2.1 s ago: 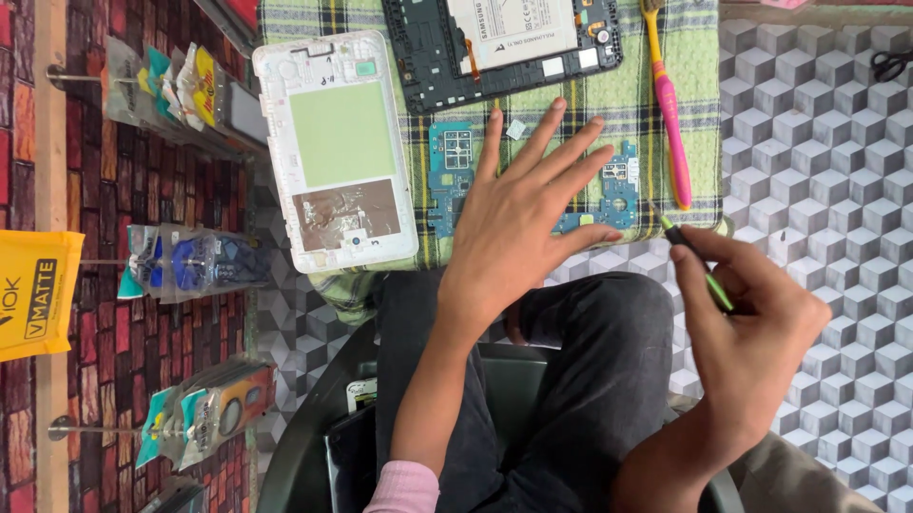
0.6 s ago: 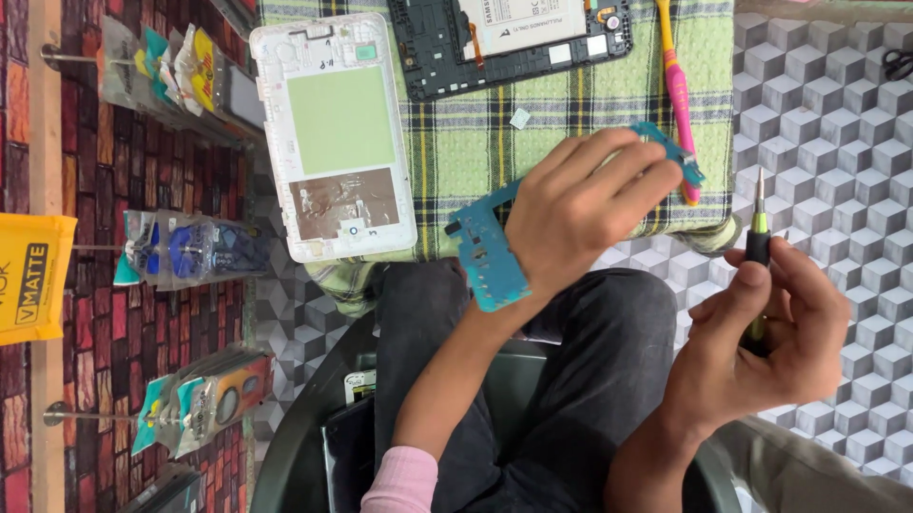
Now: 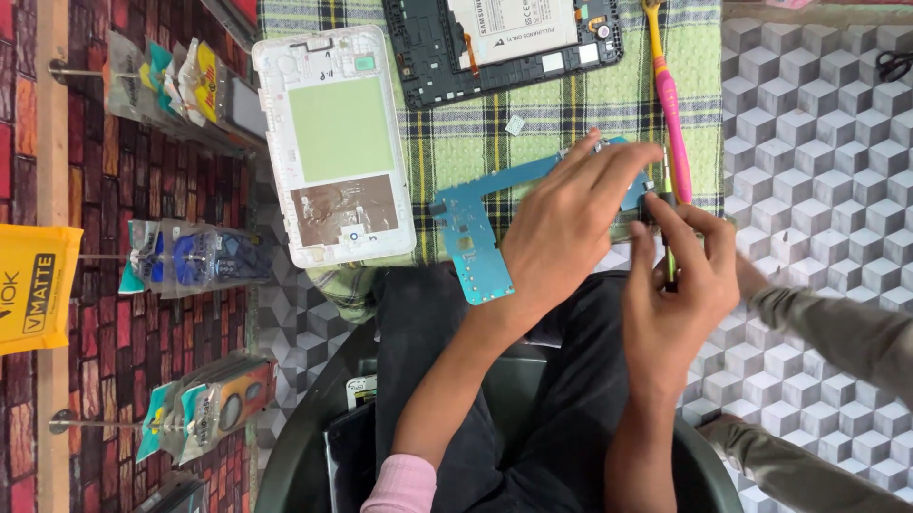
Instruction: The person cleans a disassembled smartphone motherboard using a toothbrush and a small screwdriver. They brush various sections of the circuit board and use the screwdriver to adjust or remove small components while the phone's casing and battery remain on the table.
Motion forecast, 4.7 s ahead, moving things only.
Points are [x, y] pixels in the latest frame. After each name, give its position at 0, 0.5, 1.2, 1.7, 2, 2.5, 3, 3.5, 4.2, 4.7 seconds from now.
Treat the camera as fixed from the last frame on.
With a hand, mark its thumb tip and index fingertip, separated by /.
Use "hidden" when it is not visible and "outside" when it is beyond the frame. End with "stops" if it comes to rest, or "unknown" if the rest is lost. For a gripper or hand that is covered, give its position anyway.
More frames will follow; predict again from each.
blue U-shaped motherboard: [525, 174] [520, 178] [527, 174] [531, 169] [538, 177] [545, 150] [545, 150] [545, 150] [565, 153] [569, 152]
small black and green screwdriver: [668, 214] [649, 201] [659, 199] [674, 202] [669, 215] [593, 266] [625, 249] [662, 198] [640, 214] [638, 206]
left hand: [604, 196]/[648, 154] [729, 359]/[723, 352] outside/[517, 418] [513, 250]/[502, 152] [505, 220]/[515, 155] [496, 186]/[452, 190] [45, 320]/[188, 334] [532, 199]/[545, 162] [541, 177]/[562, 151] [541, 180]/[570, 137]
right hand: [642, 228]/[654, 204] [624, 216]/[633, 209] [622, 203]/[635, 206] [665, 223]/[665, 206] [659, 235]/[683, 223] [583, 266]/[597, 248] [619, 251]/[633, 232] [653, 200]/[664, 171] [634, 208]/[640, 186] [628, 214]/[643, 192]

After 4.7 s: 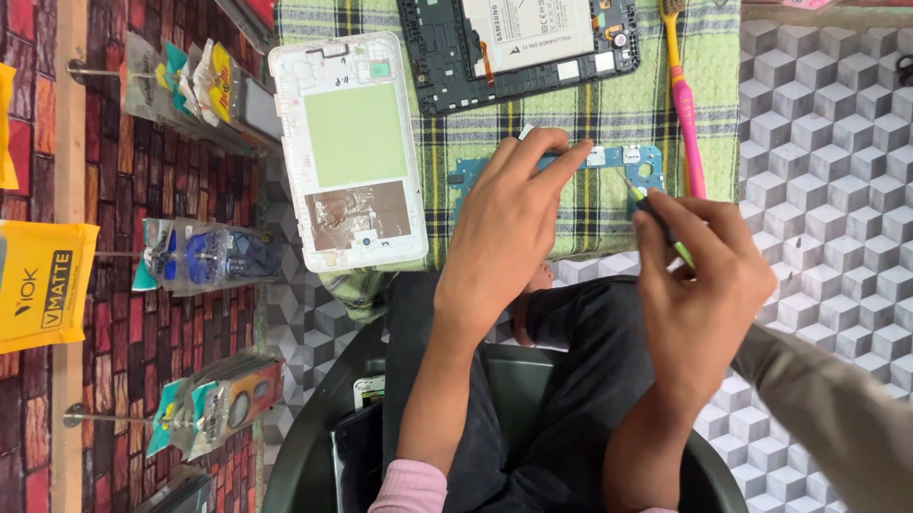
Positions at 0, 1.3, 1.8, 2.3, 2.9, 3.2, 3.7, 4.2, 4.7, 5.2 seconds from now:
blue U-shaped motherboard: [585, 158] [590, 154] [588, 153] [589, 153] [589, 152] [589, 152] [560, 159] stops
small black and green screwdriver: [653, 214] [647, 173] [649, 172] [647, 174] [655, 182] [652, 184] [589, 264] [582, 252] [581, 250] [666, 231]
left hand: [555, 185]/[586, 143] [561, 182]/[582, 139] [567, 177]/[584, 138] [570, 175]/[582, 140] [569, 178]/[583, 137] [569, 178]/[584, 138] [535, 165]/[553, 96] [508, 148]/[528, 91] [496, 180]/[521, 107] [513, 149]/[524, 102]
right hand: [642, 221]/[658, 200] [654, 184]/[651, 169] [652, 186]/[651, 168] [651, 189]/[650, 171] [657, 197]/[659, 176] [654, 205]/[652, 183] [538, 252]/[625, 153] [562, 240]/[597, 158] [573, 242]/[593, 144] [638, 236]/[673, 170]

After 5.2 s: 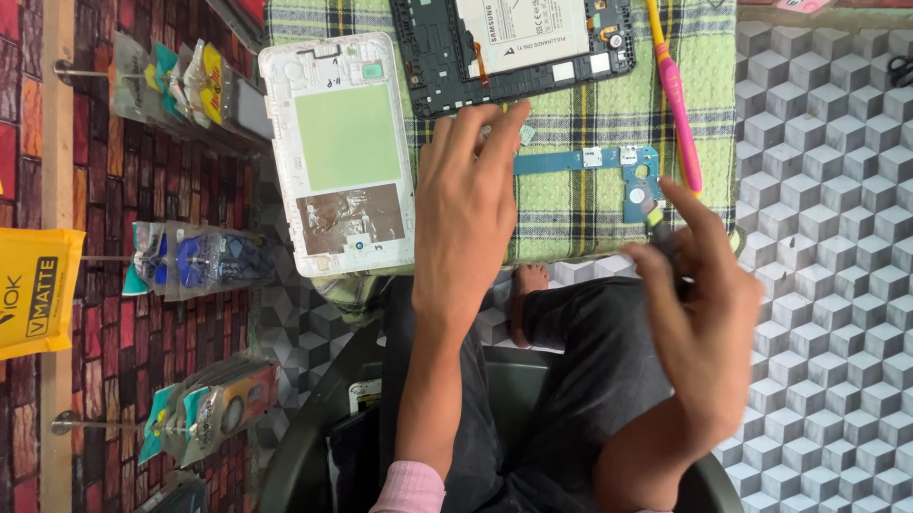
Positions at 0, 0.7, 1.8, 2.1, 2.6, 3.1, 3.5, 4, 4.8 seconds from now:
blue U-shaped motherboard: [552, 161] [569, 162] [596, 163] [552, 166] [552, 166] [560, 171] [577, 184] [602, 163] [571, 236]
small black and green screwdriver: [662, 237] [693, 230] [722, 251] [649, 215] [498, 223] [485, 173] [499, 200] [521, 238] [464, 235]
pink and yellow toothbrush: [669, 78] [669, 78] [669, 78] [669, 78] [669, 78] [682, 91] [799, 120] [871, 169] [781, 207]
left hand: [509, 155]/[520, 108] [597, 189]/[610, 146] [574, 186]/[590, 145] [654, 227]/[656, 177] [519, 218]/[528, 201] [496, 192]/[481, 150] [483, 208]/[496, 185] [505, 182]/[531, 172] [514, 257]/[472, 164]
right hand: [634, 242]/[668, 177] [683, 226]/[694, 204] [710, 243]/[729, 214] [653, 247]/[684, 238] [655, 245]/[658, 233] [687, 139]/[708, 119] [783, 174]/[758, 165] [828, 219]/[813, 199] [781, 223]/[780, 204]

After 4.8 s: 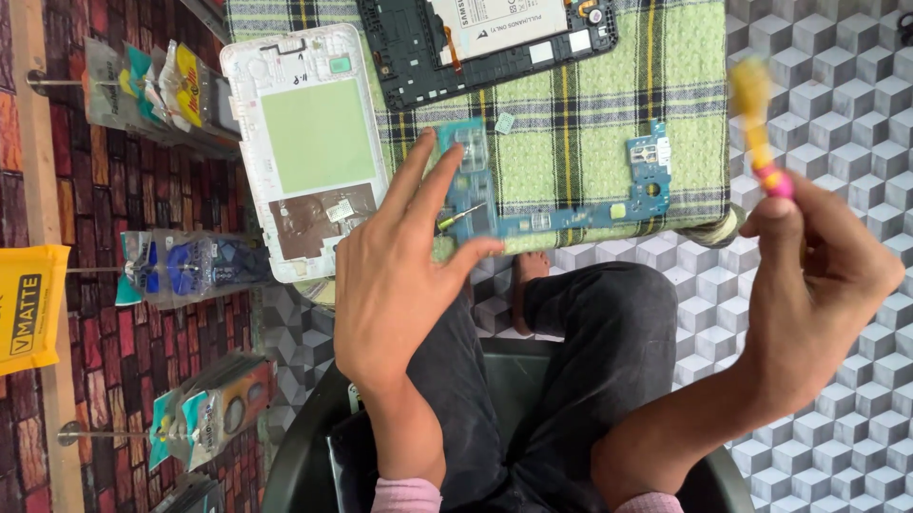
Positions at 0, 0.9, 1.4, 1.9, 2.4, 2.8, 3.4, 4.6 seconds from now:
blue U-shaped motherboard: [556, 219] [623, 194] [625, 183] [629, 171] [625, 179] [634, 171] stops
small black and green screwdriver: [444, 224] [608, 200] hidden hidden hidden hidden hidden hidden
pink and yellow toothbrush: [773, 178] [731, 192] [750, 177] [732, 154] [762, 131] [756, 123] [742, 130] [761, 132]
left hand: [496, 244]/[447, 150] [624, 201]/[613, 185] [622, 196]/[639, 171] [626, 188]/[633, 163] [622, 195]/[630, 168] stops
right hand: [774, 196]/[773, 176] [736, 196]/[751, 176] [746, 177]/[763, 158] [739, 164]/[742, 140] [756, 143]/[773, 111] [764, 140]/[779, 116] [748, 145]/[764, 112] [748, 141]/[765, 109]

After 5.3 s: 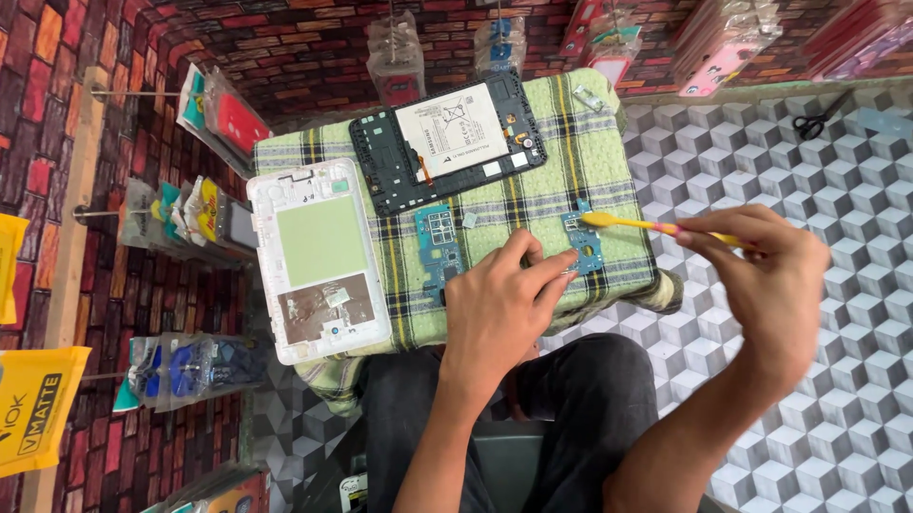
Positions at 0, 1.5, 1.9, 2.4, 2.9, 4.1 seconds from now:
blue U-shaped motherboard: [575, 264] [517, 294] stops
small black and green screwdriver: hidden [463, 237] [300, 321] [305, 316] [301, 307] [444, 293]
pink and yellow toothbrush: [669, 229] [605, 198] [608, 222] stops
small silver metal shield: [338, 296] [338, 296] [338, 296] [348, 305] [344, 290] [502, 270]
left hand: [570, 276]/[573, 259] [472, 234]/[466, 198] [331, 304]/[315, 275] [338, 302]/[326, 295] [333, 289]/[326, 275] [489, 275]/[493, 245]
right hand: [675, 235]/[686, 214] [611, 215]/[628, 205] [633, 216]/[645, 206] [669, 224]/[681, 215] [653, 237]/[665, 224] [521, 279]/[514, 262]

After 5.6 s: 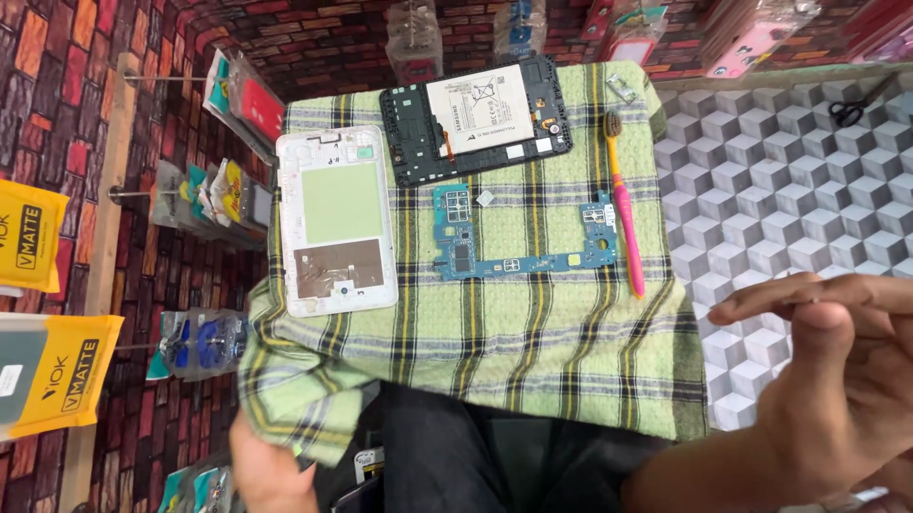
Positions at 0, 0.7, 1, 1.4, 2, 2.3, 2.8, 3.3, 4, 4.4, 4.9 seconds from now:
blue U-shaped motherboard: [528, 264] [528, 264] [528, 264] [528, 264] [528, 264] [528, 264] [528, 264] [528, 264] [528, 264] [528, 264] [545, 271]
small silver metal shield: hidden hidden hidden hidden hidden hidden hidden hidden hidden [651, 256] [582, 236]
green plaid tablecloth: [488, 242] [484, 288] [484, 237] stops
left hand: [272, 397]/[289, 367] [192, 470]/[197, 436] [252, 469]/[239, 455] [283, 466]/[273, 460] [272, 465]/[264, 459] [243, 474]/[237, 466] [231, 450]/[223, 436] [288, 297]/[303, 273] [275, 291]/[288, 268] [463, 316]/[496, 296] [550, 244]/[553, 225]
right hand: [830, 305]/[810, 316] [725, 368]/[728, 369] [763, 409]/[781, 416] [754, 435]/[788, 440] [731, 442]/[761, 438] [739, 446]/[760, 447] [754, 426]/[760, 437] [693, 250]/[683, 257] [704, 261]/[700, 270] [653, 255]/[665, 248] [592, 248]/[589, 230]

